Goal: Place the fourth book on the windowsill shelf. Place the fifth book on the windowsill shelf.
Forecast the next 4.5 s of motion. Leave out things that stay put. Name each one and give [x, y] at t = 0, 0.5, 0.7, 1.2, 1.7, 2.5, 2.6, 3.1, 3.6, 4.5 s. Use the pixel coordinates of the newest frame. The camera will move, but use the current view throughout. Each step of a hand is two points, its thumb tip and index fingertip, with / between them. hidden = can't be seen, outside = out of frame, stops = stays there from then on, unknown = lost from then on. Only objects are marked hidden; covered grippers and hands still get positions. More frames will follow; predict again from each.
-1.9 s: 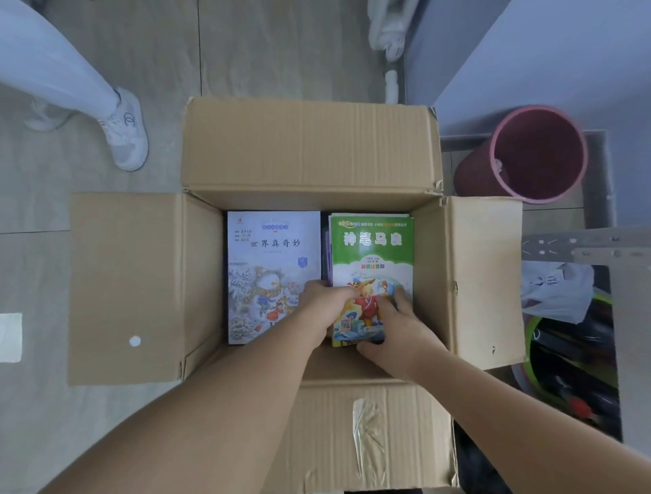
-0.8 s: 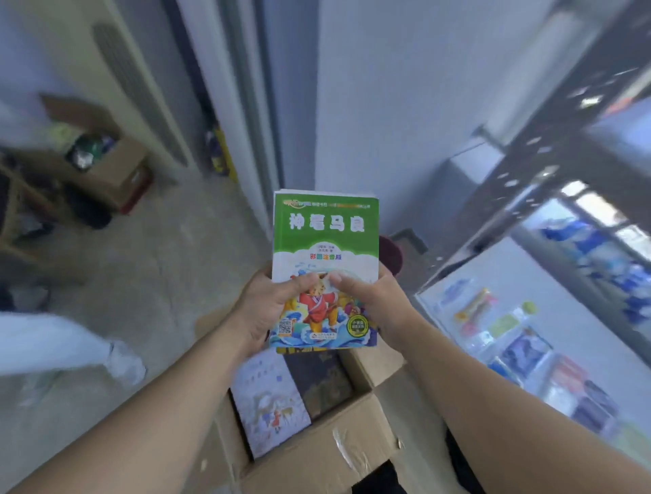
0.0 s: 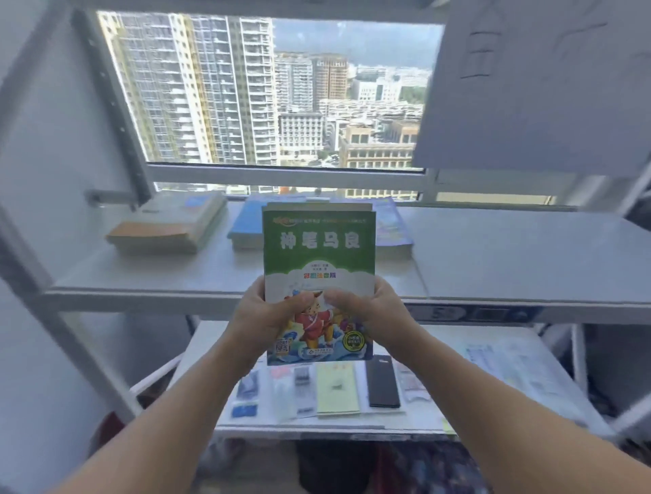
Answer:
green-covered children's book stack: [319, 283] [457, 230] [465, 242] [465, 242] [471, 225] [457, 234] [445, 235] stops
left hand: [313, 300]/[298, 283] [464, 240]/[446, 225] [473, 249]/[455, 231] [491, 250]/[471, 236] [493, 224]/[474, 234] [460, 230]/[431, 227] [451, 225]/[422, 211] [254, 325]/[220, 311] outside outside
right hand: [327, 299]/[330, 285] [479, 235]/[477, 221] [483, 248]/[485, 229] [490, 246]/[487, 233] [495, 221]/[498, 233] [480, 227]/[493, 220] [469, 225]/[478, 214] [281, 320]/[275, 293] outside outside

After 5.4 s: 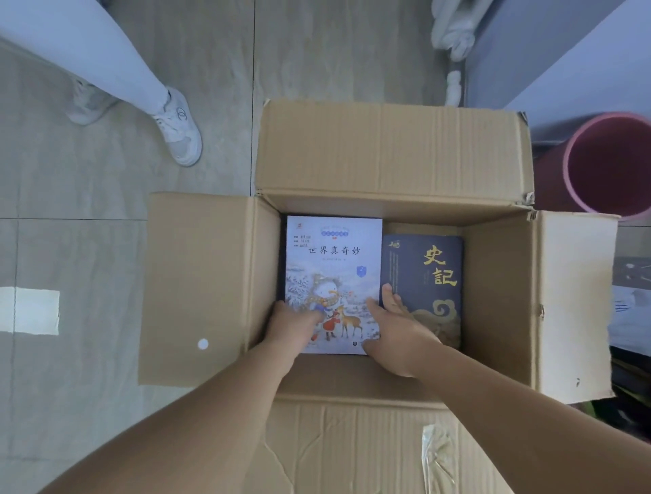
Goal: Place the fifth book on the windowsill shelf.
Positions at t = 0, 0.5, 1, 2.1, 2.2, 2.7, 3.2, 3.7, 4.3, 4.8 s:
pale snowman-cover book stack: [333, 284] [335, 287] [352, 293] hidden hidden hidden hidden hidden hidden hidden
left hand: [324, 317]/[306, 310] [325, 305]/[301, 311] [351, 310]/[345, 309] unknown
right hand: [366, 338]/[368, 292] [364, 339]/[370, 293] [365, 303]/[405, 283] unknown

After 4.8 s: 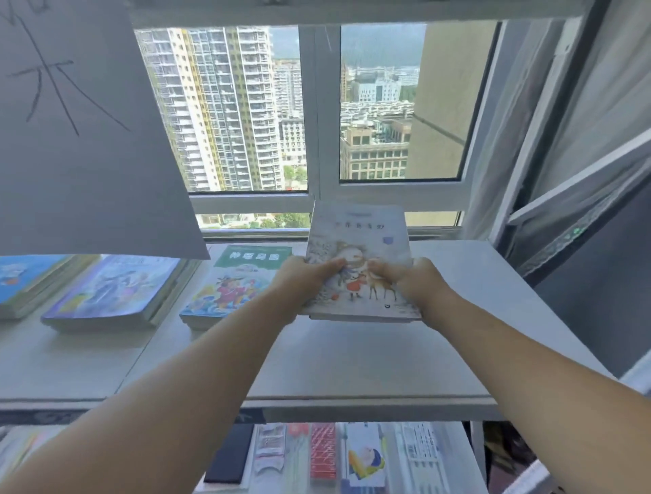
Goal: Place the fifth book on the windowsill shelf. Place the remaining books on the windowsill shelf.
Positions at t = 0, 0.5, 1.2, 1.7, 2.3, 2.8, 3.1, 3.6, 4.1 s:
pale snowman-cover book stack: [359, 262] [359, 284] stops
left hand: [347, 261]/[334, 274] [332, 294]/[317, 294] [183, 318]/[162, 286] outside outside outside outside outside outside
right hand: [366, 267]/[371, 270] [382, 292]/[387, 296] [221, 299]/[252, 293] outside outside outside outside outside outside

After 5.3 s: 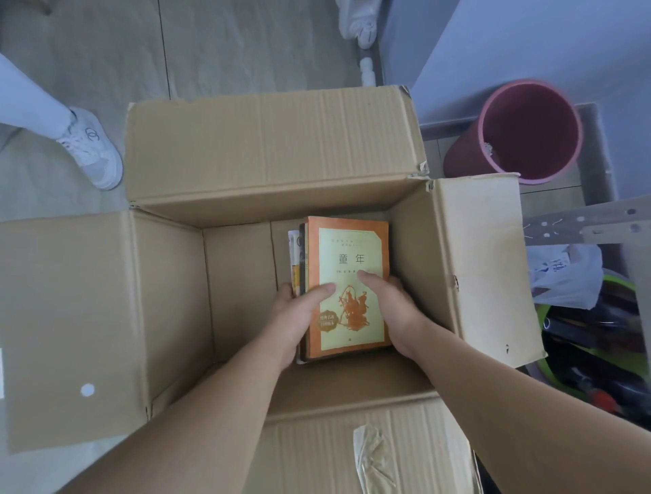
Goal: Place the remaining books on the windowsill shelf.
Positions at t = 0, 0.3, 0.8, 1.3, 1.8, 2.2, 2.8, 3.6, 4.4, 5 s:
orange and cream book: [348, 286] [345, 285] [615, 71] hidden hidden hidden hidden hidden hidden hidden
dark blue book stack with gold title: [299, 290] [283, 291] hidden hidden hidden hidden hidden hidden hidden hidden

